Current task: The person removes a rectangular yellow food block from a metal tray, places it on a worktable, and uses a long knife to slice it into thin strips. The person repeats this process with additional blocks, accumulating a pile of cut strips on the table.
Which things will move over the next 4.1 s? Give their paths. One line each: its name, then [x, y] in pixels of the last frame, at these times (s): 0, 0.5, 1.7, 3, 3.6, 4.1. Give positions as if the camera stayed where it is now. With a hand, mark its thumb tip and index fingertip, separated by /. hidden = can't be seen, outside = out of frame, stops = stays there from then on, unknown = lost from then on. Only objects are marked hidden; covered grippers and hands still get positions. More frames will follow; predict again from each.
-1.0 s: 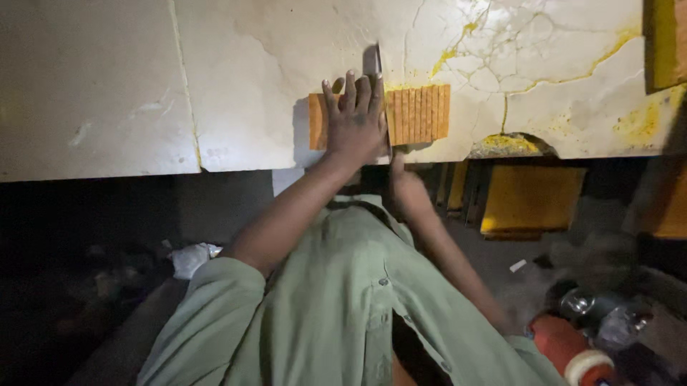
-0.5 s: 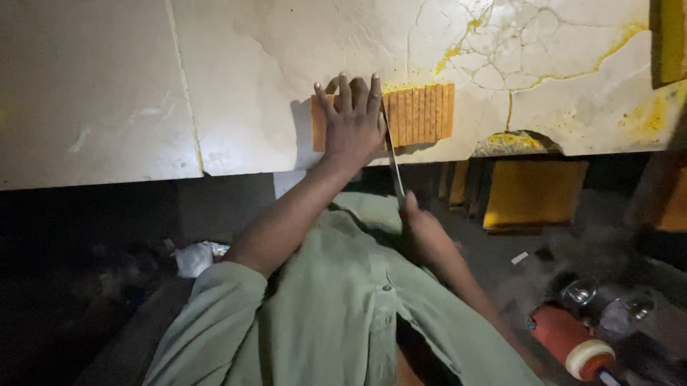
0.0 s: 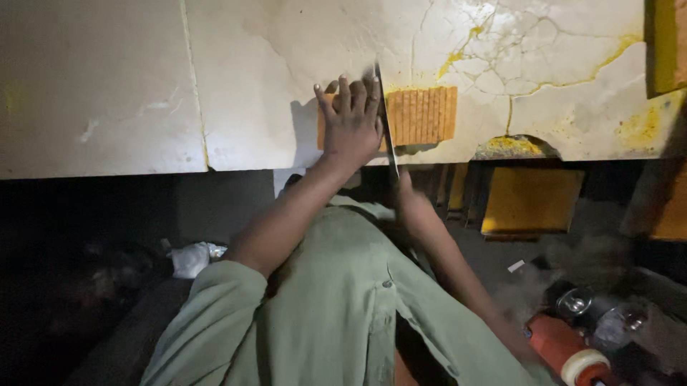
long knife: [386, 127] [377, 67] [370, 95] [367, 128] [368, 151] [362, 136]
left hand: [378, 120]/[373, 81] [372, 114]/[368, 75] [365, 115]/[358, 75] [360, 121]/[352, 80] [356, 118]/[348, 78] [348, 116]/[344, 78]
right hand: [373, 204]/[397, 163] [375, 166]/[391, 131] [372, 174]/[387, 145] [371, 199]/[386, 179] [368, 221]/[381, 186] [364, 220]/[377, 181]

